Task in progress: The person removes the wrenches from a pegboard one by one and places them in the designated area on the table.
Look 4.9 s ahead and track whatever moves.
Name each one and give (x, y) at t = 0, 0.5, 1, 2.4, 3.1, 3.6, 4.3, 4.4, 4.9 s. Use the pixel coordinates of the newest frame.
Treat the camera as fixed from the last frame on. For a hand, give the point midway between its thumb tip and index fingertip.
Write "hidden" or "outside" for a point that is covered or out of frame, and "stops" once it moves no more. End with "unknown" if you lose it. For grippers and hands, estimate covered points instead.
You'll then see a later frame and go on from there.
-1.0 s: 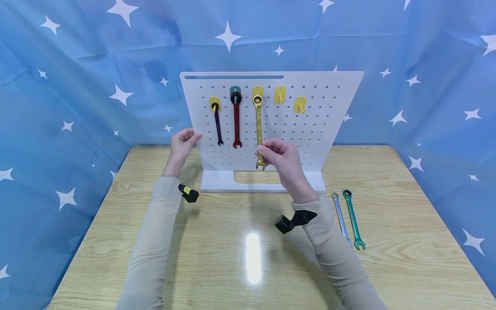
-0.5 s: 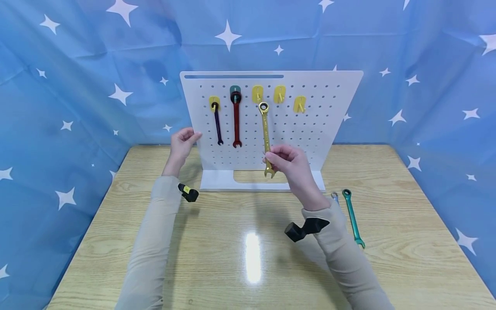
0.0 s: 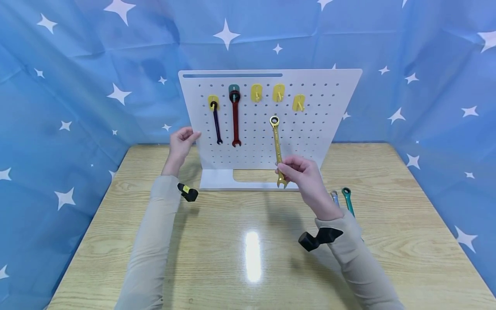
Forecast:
gold wrench: (278, 152) (293, 164) (309, 177) (357, 198) (365, 211) (366, 215) stops
right hand: (284, 166) (299, 177) (315, 190) (363, 208) (371, 218) (372, 223) (373, 227) stops

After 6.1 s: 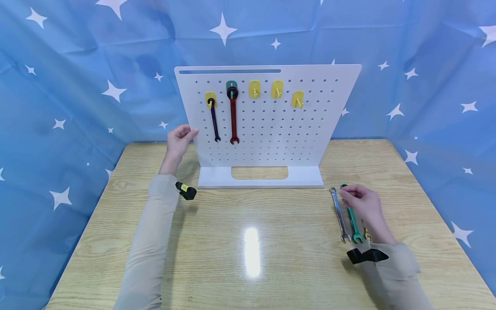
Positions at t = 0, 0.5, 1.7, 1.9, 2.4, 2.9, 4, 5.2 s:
right hand: (347, 190) (328, 177) (287, 159) (280, 157) (268, 151) (253, 139) (238, 125) (240, 128)

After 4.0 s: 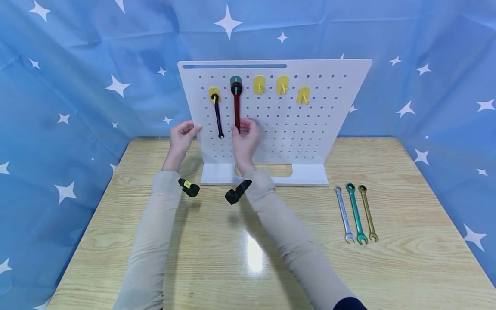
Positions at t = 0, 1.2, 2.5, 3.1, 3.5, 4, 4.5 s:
right hand: (242, 122) (244, 125) (244, 128) (243, 128) (242, 128) (243, 132) (239, 135)

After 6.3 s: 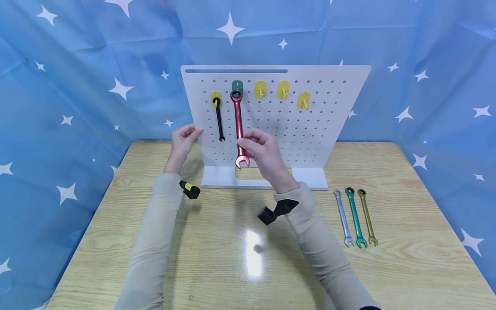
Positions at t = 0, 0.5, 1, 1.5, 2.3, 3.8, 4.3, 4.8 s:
red wrench: (239, 129) (243, 127) (257, 143) (272, 158) (302, 185) (373, 207) (377, 212) (381, 216)
right hand: (245, 140) (250, 139) (264, 155) (280, 171) (308, 195) (380, 214) unknown

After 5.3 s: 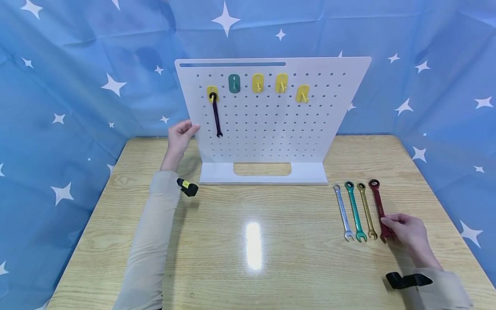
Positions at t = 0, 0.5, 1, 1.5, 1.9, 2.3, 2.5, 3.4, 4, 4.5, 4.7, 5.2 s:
right hand: (390, 221) (392, 220) (377, 196) (346, 174) (319, 164) (299, 156) (289, 151) (243, 132) (228, 120) (224, 118) stops

